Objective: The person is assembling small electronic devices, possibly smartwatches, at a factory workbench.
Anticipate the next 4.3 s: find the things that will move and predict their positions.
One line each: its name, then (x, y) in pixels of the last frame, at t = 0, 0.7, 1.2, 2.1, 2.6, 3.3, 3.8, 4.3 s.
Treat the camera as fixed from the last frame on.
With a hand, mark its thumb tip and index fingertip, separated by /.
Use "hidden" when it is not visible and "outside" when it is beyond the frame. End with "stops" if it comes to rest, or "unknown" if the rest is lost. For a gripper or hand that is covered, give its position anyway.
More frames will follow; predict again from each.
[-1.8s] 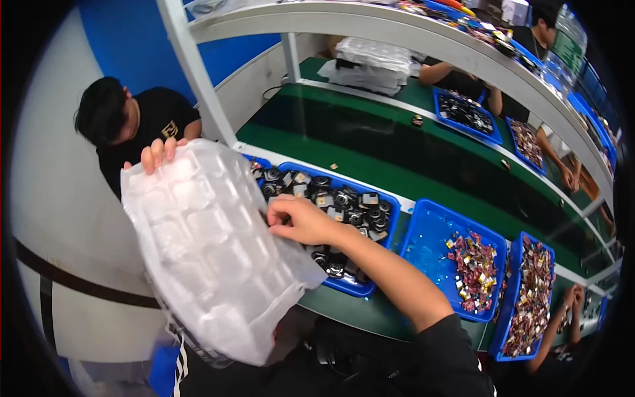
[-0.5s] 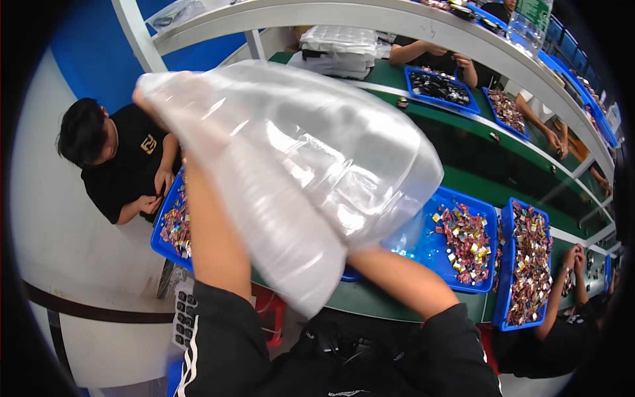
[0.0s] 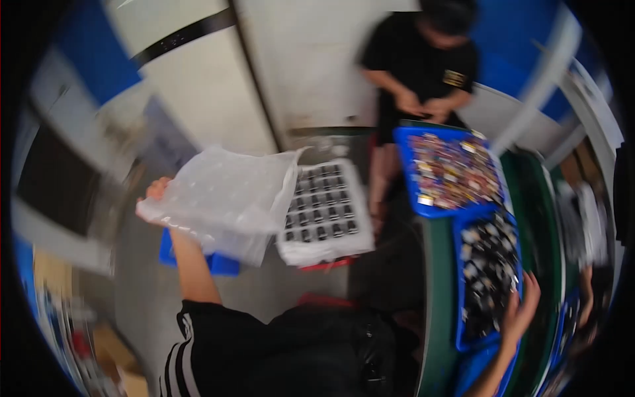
clear plastic tray with white foam sheet: (226, 201) (191, 226) hidden hidden hidden hidden hidden hidden
black smartwatch case: hidden hidden hidden (500, 356) (493, 357) (485, 365) (488, 355) (490, 353)
red circuit board with battery: hidden hidden outside (491, 378) (482, 378) (484, 380) (476, 375) (485, 377)
left hand: (141, 199)/(155, 203) (221, 249)/(218, 241) (398, 271)/(408, 267) (504, 358)/(510, 355) (483, 372)/(489, 370) (480, 369)/(489, 370) (488, 366)/(490, 365) (490, 355)/(500, 345)
right hand: (514, 290)/(525, 274) (477, 347)/(490, 336) outside (497, 380)/(498, 379) (488, 378)/(486, 377) (493, 374)/(488, 375) (480, 377)/(486, 371) (490, 375)/(494, 372)

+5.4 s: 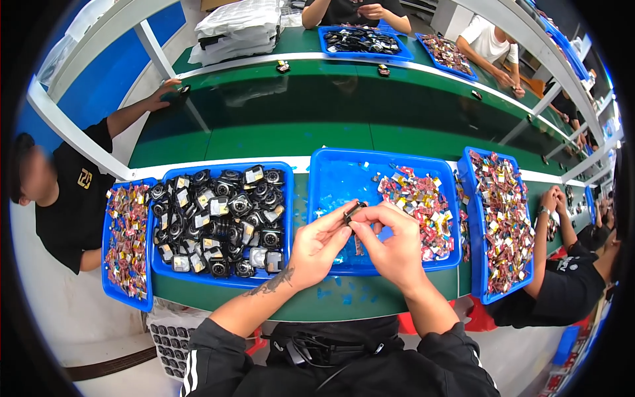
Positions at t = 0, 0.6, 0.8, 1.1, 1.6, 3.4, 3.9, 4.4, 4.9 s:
black smartwatch case: (354, 211) (350, 211) (358, 217) (356, 230) (362, 232) (392, 133) stops
red circuit board with battery: (357, 238) (352, 238) (360, 243) (369, 248) (372, 241) (386, 127) stops
left hand: (348, 231)/(352, 201) (343, 224)/(345, 197) (350, 236)/(363, 220) (357, 248)/(366, 232) (364, 245)/(369, 232) (197, 206)/(190, 176) (217, 189)/(216, 176) (241, 198)/(232, 180) (266, 187)/(247, 186)
right hand: (356, 224)/(358, 218) (356, 248)/(367, 228) (370, 238)/(374, 224) (379, 244)/(376, 236) (373, 244)/(378, 230) (266, 173)/(265, 167) (257, 185)/(254, 178) (250, 189)/(255, 187) (417, 213)/(422, 210)

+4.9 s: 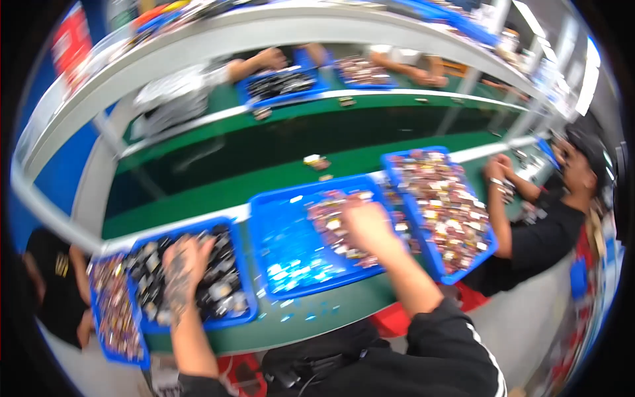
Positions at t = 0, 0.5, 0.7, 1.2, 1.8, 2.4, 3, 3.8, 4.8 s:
black smartwatch case: hidden (186, 241) (239, 242) (252, 256) (236, 262) (250, 254) (258, 247) (267, 253) (250, 260)
red circuit board with battery: hidden (334, 222) (314, 256) (272, 277) (273, 270) (273, 263) (276, 263) (272, 276) (271, 266)
left hand: (211, 245)/(195, 248) (185, 240)/(179, 234) (241, 242)/(237, 225) (249, 259)/(255, 256) (246, 263)/(246, 261) (268, 261)/(279, 262) (263, 258)/(258, 233) (271, 270)/(269, 244) (264, 267)/(270, 253)
right hand: (349, 228)/(352, 223) (327, 219)/(330, 217) (301, 239)/(304, 236) (262, 254)/(269, 251) (253, 265)/(249, 256) (275, 251)/(266, 245) (282, 257)/(280, 250) (276, 262)/(273, 257) (283, 263)/(282, 252)

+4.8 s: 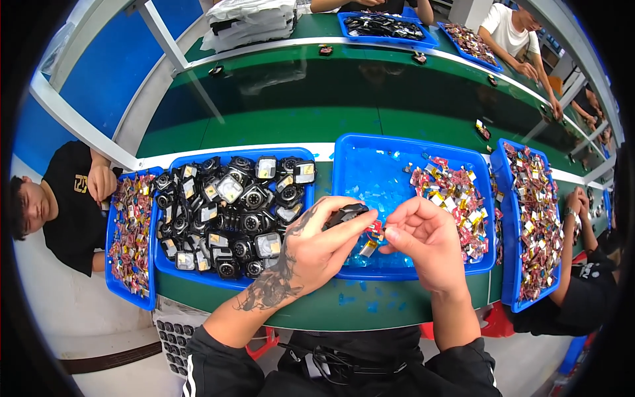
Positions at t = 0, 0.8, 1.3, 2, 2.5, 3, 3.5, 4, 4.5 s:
black smartwatch case: (345, 215) (359, 228) (352, 221) (352, 218) (404, 112) (421, 113) (442, 115) stops
red circuit board with battery: (374, 233) (380, 243) (367, 236) (354, 225) (396, 105) (414, 107) (437, 110) stops
black smartwatch case: hidden hidden hidden hidden hidden hidden (314, 209) (305, 185) (321, 191)
left hand: (354, 229)/(373, 214) (371, 247)/(378, 242) (366, 245)/(375, 202) (363, 234)/(359, 191) (295, 186)/(305, 155) (298, 189)/(297, 177) (299, 212)/(306, 203) (295, 191)/(302, 177) (326, 193)/(325, 173)
right hand: (386, 234)/(387, 218) (396, 243)/(398, 229) (390, 234)/(398, 208) (378, 229)/(390, 202) (394, 116)/(405, 103) (404, 109)/(405, 101) (445, 227)/(433, 215) (452, 201)/(466, 190) (453, 124)/(460, 121)

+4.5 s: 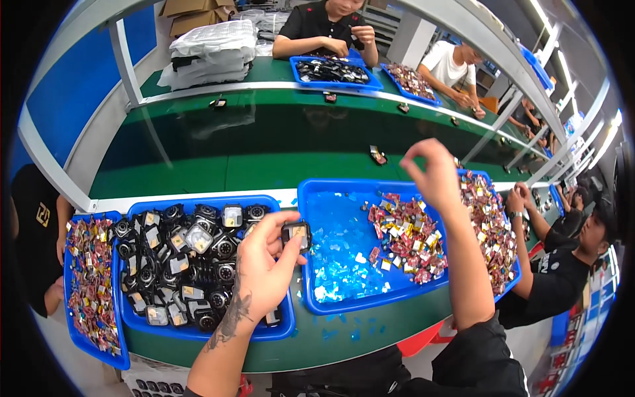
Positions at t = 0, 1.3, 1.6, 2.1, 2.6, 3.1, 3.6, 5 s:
black smartwatch case: (296, 235) (338, 252) (340, 255) (340, 246) (318, 244) (356, 255) (362, 254) (363, 242)
red circuit board with battery: hidden (369, 270) (368, 268) (365, 262) (357, 275) (356, 280) (365, 280) (380, 259)
left hand: (301, 237)/(297, 218) (341, 275)/(338, 262) (336, 276)/(334, 269) (336, 263)/(339, 258) (317, 254)/(310, 216) (341, 273)/(344, 242) (339, 280)/(345, 248) (328, 270)/(350, 249)
right hand: (406, 163)/(412, 160) (347, 263)/(346, 253) (347, 265)/(349, 262) (363, 253)/(353, 235) (358, 267)/(352, 254) (350, 264)/(352, 257) (350, 269)/(357, 267) (364, 268)/(366, 251)

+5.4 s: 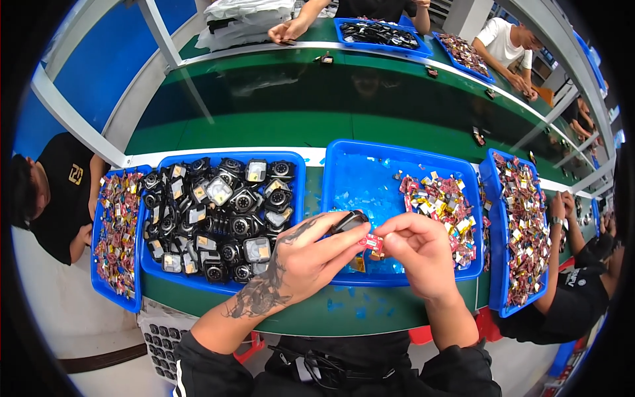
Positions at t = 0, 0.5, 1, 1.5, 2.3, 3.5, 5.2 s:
black smartwatch case: (349, 222) (353, 226) (357, 232) (366, 221) (377, 222) (405, 128) (405, 128)
red circuit board with battery: (372, 244) (375, 246) (375, 250) (382, 238) (380, 227) (399, 123) (399, 123)
left hand: (355, 245)/(366, 224) (354, 247)/(365, 230) (356, 253)/(363, 242) (358, 251)/(365, 230) (360, 240)/(354, 190) (202, 233)/(211, 207) (330, 187)/(324, 168)
right hand: (381, 243)/(376, 227) (386, 242)/(387, 242) (383, 256)/(386, 247) (378, 246)/(382, 240) (366, 234)/(378, 212) (302, 152)/(300, 147) (425, 172)/(427, 174)

